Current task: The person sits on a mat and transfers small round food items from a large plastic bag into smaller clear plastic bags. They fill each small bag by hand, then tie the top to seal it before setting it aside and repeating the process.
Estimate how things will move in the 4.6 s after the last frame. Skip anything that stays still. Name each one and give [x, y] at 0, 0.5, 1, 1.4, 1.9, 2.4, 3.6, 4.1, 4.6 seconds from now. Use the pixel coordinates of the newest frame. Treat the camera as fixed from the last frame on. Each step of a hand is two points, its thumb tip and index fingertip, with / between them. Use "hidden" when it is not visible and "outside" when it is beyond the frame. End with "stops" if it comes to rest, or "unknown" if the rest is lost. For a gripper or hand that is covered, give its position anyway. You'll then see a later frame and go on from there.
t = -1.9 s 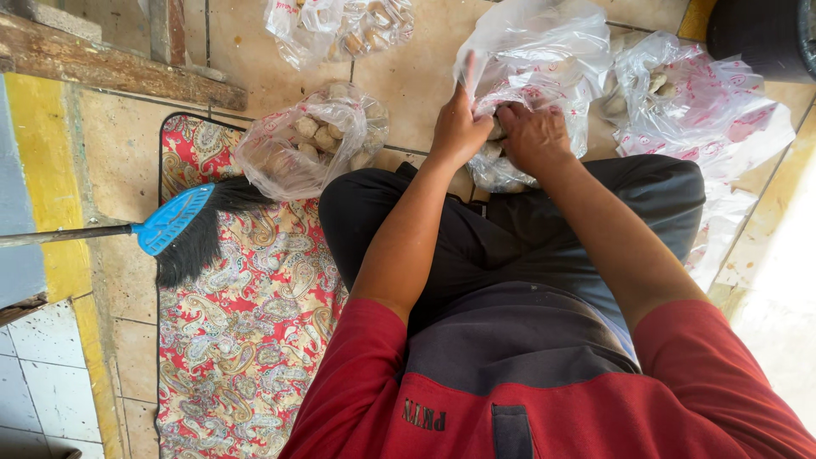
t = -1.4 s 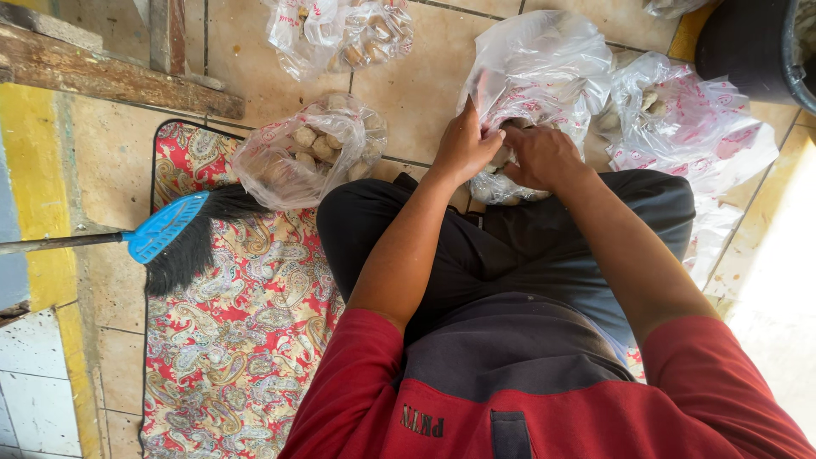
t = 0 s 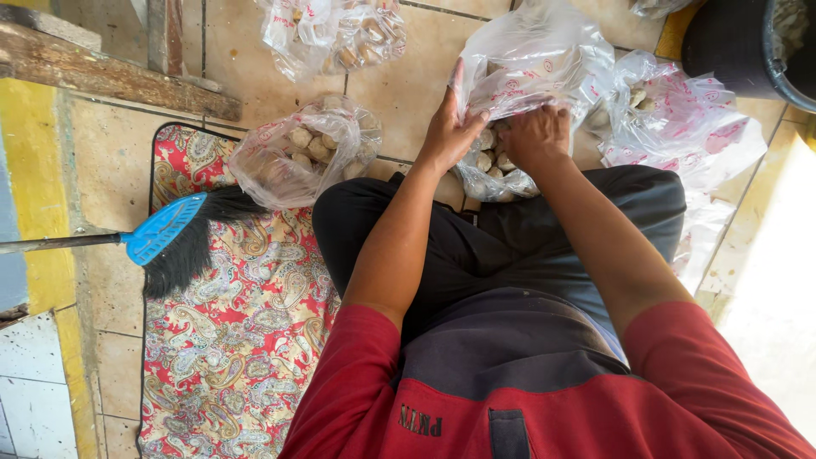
clear plastic bag with red print: [533, 64] [530, 56] [517, 49] [533, 59] [531, 62] [533, 58] [533, 57] [533, 49] [526, 46]
left hand: [488, 114]/[458, 53] [464, 89]/[447, 49] [475, 115]/[470, 50] [497, 133]/[488, 56] [466, 124]/[474, 51] [476, 132]/[482, 52] [479, 128]/[489, 53] [478, 130]/[480, 51] [474, 130]/[478, 54]
right hand: [502, 139]/[515, 115] [504, 133]/[518, 123] [504, 43]/[499, 51] [552, 98]/[566, 64] [518, 151]/[504, 146] [517, 134]/[511, 107] [528, 146]/[511, 130] [499, 153]/[501, 143] [520, 93]/[531, 70]

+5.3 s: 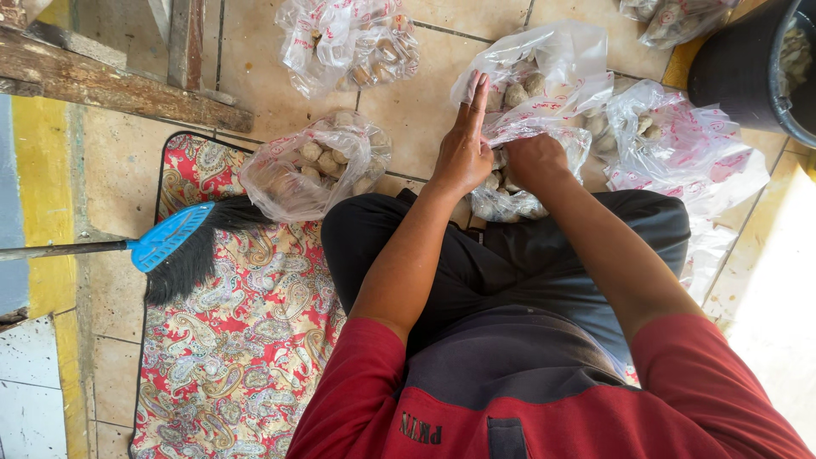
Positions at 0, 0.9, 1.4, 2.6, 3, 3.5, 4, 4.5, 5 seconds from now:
left hand: [480, 144]/[481, 73] [474, 139]/[478, 74] [478, 142]/[478, 73] [476, 138]/[475, 69] [477, 137]/[476, 70] [495, 147]/[502, 81] [484, 141]/[484, 72] [482, 139]/[473, 73] [482, 144]/[478, 78]
right hand: [513, 165]/[512, 146] [502, 171]/[489, 160] [510, 180]/[507, 161] [518, 180]/[507, 157] [537, 121]/[544, 108] [547, 149]/[561, 132] [537, 176]/[538, 156] [539, 144]/[538, 128] [537, 141]/[535, 119]

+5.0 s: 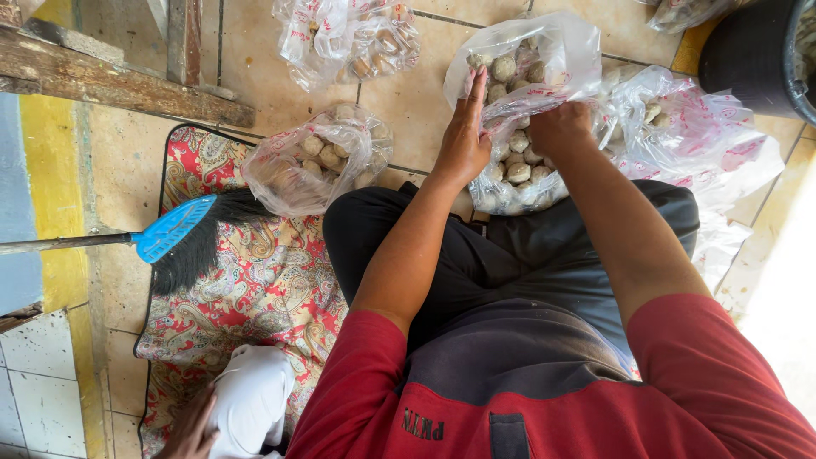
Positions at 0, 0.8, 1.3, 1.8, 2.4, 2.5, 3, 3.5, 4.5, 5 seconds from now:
round grey meatball: hidden hidden hidden hidden [565, 149] [559, 122] hidden hidden hidden hidden
left hand: [484, 134]/[480, 67] [483, 137]/[485, 63] [480, 139]/[478, 66] [475, 121]/[456, 73] [508, 139]/[491, 61] [500, 141]/[494, 65] [490, 145]/[494, 67] [486, 141]/[486, 65] [492, 144]/[498, 66] [496, 145]/[500, 69]
right hand: [542, 131]/[540, 108] [535, 102]/[541, 78] [515, 134]/[517, 125] [514, 131]/[508, 116] [559, 144]/[553, 135] [560, 116]/[553, 106] [558, 111]/[560, 106] [507, 181]/[508, 161] [532, 143]/[517, 118] [544, 167]/[537, 154]

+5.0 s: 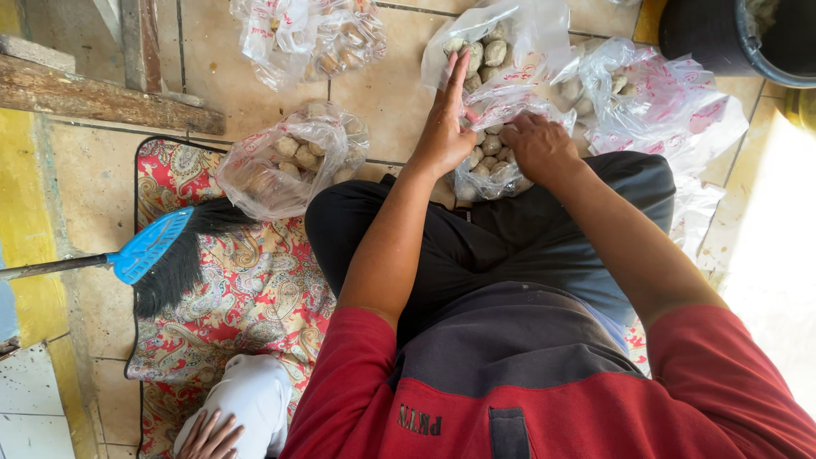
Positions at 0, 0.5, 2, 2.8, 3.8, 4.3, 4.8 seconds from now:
right hand: [518, 147]/[510, 135] [521, 146]/[518, 138] [513, 133]/[501, 116] [533, 135]/[533, 121] [499, 159]/[495, 155] [521, 105]/[520, 99] [504, 166]/[502, 150]

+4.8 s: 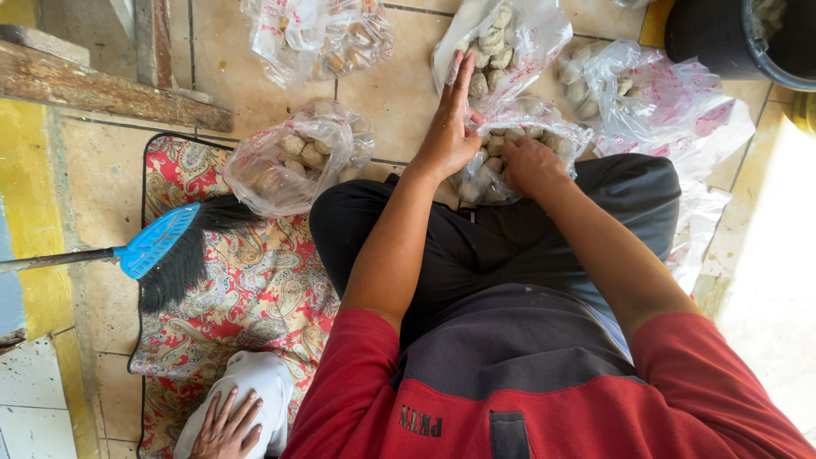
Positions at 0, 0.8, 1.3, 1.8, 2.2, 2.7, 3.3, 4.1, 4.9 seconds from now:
left hand: [471, 133]/[468, 53] [471, 132]/[469, 50] [477, 132]/[472, 50] [481, 121]/[460, 45] [481, 118]/[461, 42] [471, 148]/[494, 69] [468, 134]/[465, 51] stops
right hand: [508, 168]/[507, 152] [530, 159]/[524, 146] [545, 150]/[555, 134] [524, 172]/[531, 146] [528, 94]/[521, 83] [499, 181]/[493, 158] [475, 165]/[476, 141] [512, 155]/[507, 140] [504, 132]/[501, 114]

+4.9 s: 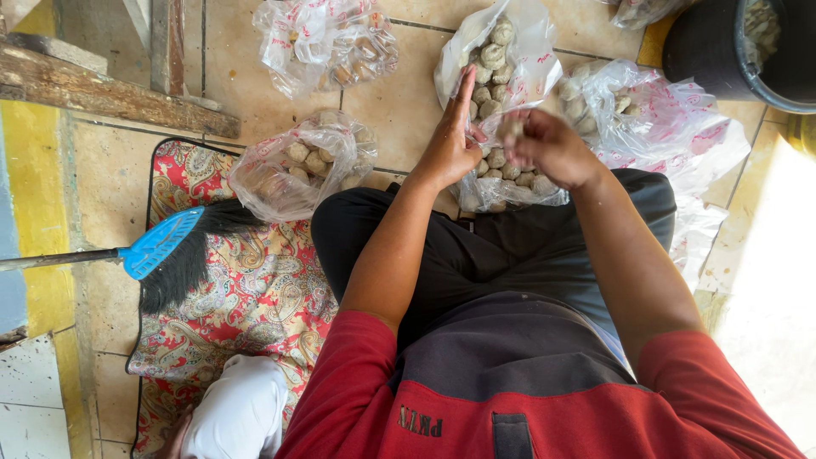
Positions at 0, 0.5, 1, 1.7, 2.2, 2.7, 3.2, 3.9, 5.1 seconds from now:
clear plastic bag with red print: [497, 61] [497, 79] [497, 83] [496, 71] stops
clear plastic bag of meatballs: [513, 171] [513, 171] [523, 157] [512, 165] stops
right hand: [504, 146]/[501, 128] [499, 185]/[482, 174] [510, 180]/[504, 167] [500, 181]/[497, 168] [509, 142]/[496, 136] [512, 184]/[507, 170] [501, 193]/[489, 178] [492, 162]/[476, 139] [476, 179]/[473, 165]

